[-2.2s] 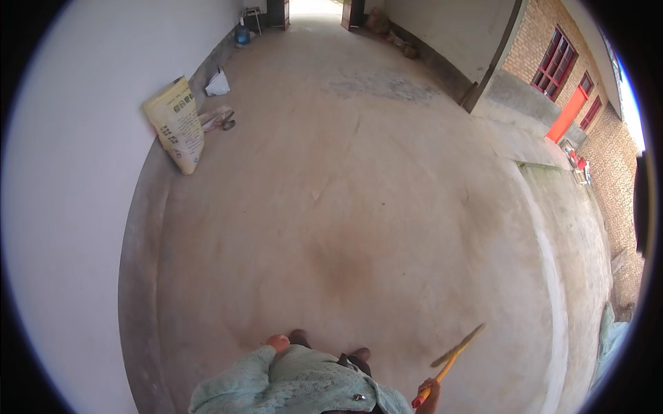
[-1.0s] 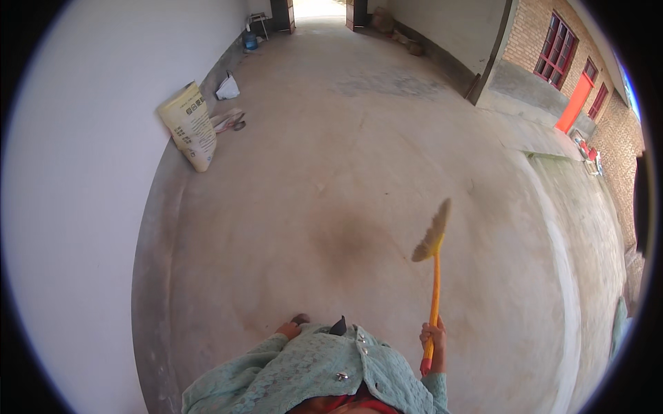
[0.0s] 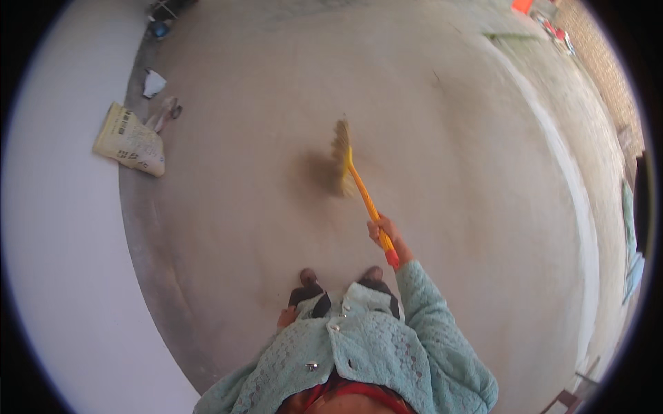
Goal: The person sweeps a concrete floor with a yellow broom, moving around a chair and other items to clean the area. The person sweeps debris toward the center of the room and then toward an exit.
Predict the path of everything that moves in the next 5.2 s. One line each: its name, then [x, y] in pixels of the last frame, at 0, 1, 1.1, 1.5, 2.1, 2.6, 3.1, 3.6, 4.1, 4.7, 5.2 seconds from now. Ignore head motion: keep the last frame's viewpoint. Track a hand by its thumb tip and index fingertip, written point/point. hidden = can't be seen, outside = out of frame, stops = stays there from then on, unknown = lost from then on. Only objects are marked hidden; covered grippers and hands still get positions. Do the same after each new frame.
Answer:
yellow broom: [354, 174] [419, 212] [408, 197] [412, 158] [509, 221] [467, 183] [402, 112] [498, 138] [462, 149] [420, 94] [480, 116]
left hand: [300, 312]/[294, 308] [290, 303]/[286, 300] [291, 302]/[287, 300] [296, 279]/[292, 280] [361, 238]/[349, 236] [358, 233]/[350, 236] [361, 230]/[356, 232] [367, 220]/[361, 224] [359, 234]/[355, 238] [395, 164]/[393, 171] [459, 173]/[462, 171]
right hand: [373, 225]/[372, 217] [413, 252]/[419, 242] [405, 242]/[408, 229] [420, 228]/[424, 207] [503, 240]/[499, 237] [465, 199]/[465, 200] [438, 142]/[435, 141] [499, 182]/[501, 174] [462, 168]/[462, 168] [434, 139]/[434, 129] [456, 155]/[467, 150]

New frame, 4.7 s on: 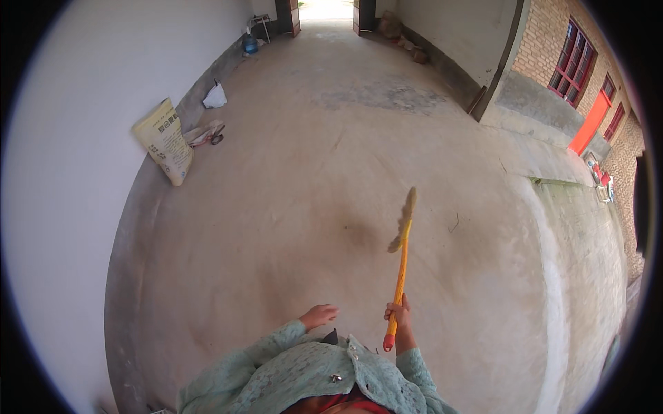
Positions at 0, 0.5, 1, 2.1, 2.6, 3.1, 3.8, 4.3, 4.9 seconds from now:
yellow broom: [404, 254] [451, 300] [381, 321] [422, 309] [391, 292] [441, 240] [429, 285] [423, 228] [494, 267]
left hand: [338, 312]/[337, 315] [389, 350]/[397, 347] [329, 334]/[324, 336] [336, 342]/[333, 342] [340, 335]/[335, 336] [379, 295]/[379, 291] [382, 308]/[377, 309] [396, 282]/[391, 282] [449, 292]/[452, 291]
right hand: [392, 305]/[402, 293] [403, 329]/[423, 325] [410, 362]/[390, 361] [401, 375]/[405, 377] [428, 352]/[426, 348] [426, 299]/[418, 302] [449, 318]/[443, 319] [444, 288]/[439, 287] [453, 285]/[446, 282]

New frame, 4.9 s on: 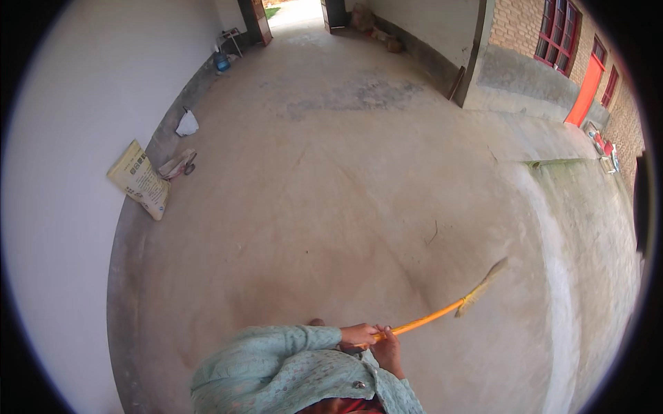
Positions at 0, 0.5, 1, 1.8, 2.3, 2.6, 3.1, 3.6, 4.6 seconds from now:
yellow broom: [445, 309] [435, 322] [391, 255] [441, 297] [409, 208] [470, 215] [455, 238] [416, 173] [438, 209]
left hand: [376, 343]/[384, 339] [336, 337]/[337, 332] [302, 337]/[304, 333] [314, 330]/[315, 326] [338, 307]/[339, 303] [349, 295]/[348, 297] [351, 300]/[351, 302] [353, 300]/[355, 303] [348, 309]/[348, 309]
right hand: [391, 330]/[383, 326] [399, 335]/[401, 335] [385, 299]/[387, 298] [426, 326]/[427, 326] [441, 270]/[441, 264] [479, 284]/[479, 278] [455, 264]/[456, 267] [446, 217]/[445, 213] [444, 234]/[444, 233]

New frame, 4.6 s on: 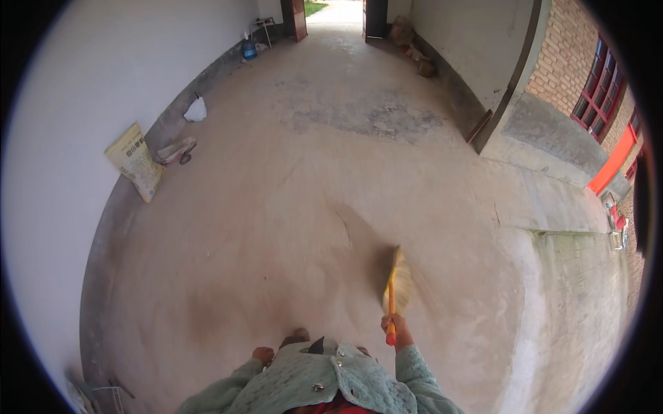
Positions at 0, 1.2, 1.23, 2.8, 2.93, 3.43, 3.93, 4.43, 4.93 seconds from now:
yellow broom: [394, 288] [432, 316] [424, 306] [432, 257] [420, 234] [475, 231] [419, 202] [461, 176] [419, 171]
left hand: [273, 353]/[274, 351] [285, 352]/[285, 351] [285, 352]/[286, 351] [318, 331]/[316, 330] [327, 330]/[324, 329] [310, 346]/[307, 343] [341, 314]/[341, 314] [357, 269]/[357, 270] [376, 292]/[374, 292]
right hand: [389, 317]/[391, 315] [421, 342]/[425, 338] [417, 338]/[421, 334] [430, 285]/[432, 281] [428, 272]/[425, 264] [480, 273]/[483, 263] [444, 235]/[443, 230] [476, 211]/[475, 205] [440, 186]/[440, 186]

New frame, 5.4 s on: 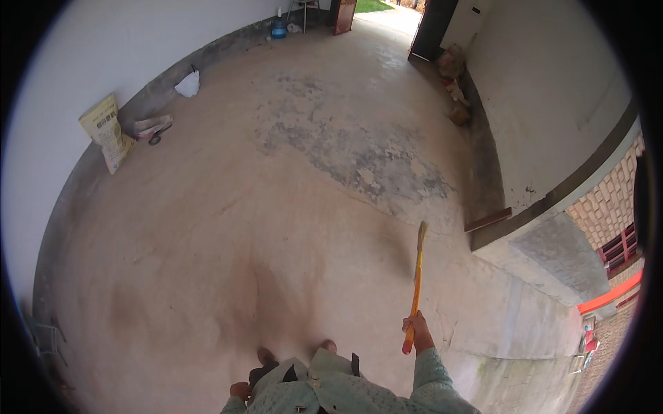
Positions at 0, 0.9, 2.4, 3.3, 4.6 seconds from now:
yellow broom: [417, 285] [305, 293] [319, 315] [242, 329] [275, 328]
left hand: [248, 394]/[247, 391] [251, 387]/[250, 388] [252, 388]/[253, 388] [270, 408]/[269, 405] outside/[279, 413]
right hand: [408, 318]/[412, 312] [362, 361]/[352, 337] [360, 359]/[356, 349] [323, 372]/[308, 348] [349, 356]/[336, 340]

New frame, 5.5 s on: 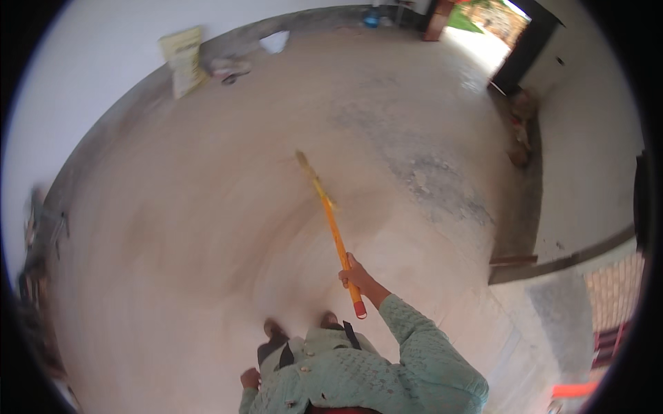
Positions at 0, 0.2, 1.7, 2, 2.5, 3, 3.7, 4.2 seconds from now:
yellow broom: [331, 220] [288, 230] [306, 213] [245, 268] [272, 250] [303, 193] [259, 216] [266, 209]
left hand: [261, 373]/[259, 374] [257, 369]/[258, 368] [261, 372]/[261, 372] [262, 366]/[261, 366] [254, 357]/[255, 356] [280, 259]/[292, 266] [85, 215]/[112, 179] [108, 166]/[120, 146]
right hand: [343, 277]/[346, 256] [318, 289]/[315, 267] [342, 265]/[340, 256] [303, 297]/[292, 290] [306, 262]/[305, 265] [283, 248]/[290, 237] [275, 241]/[276, 238] [281, 232]/[281, 233]

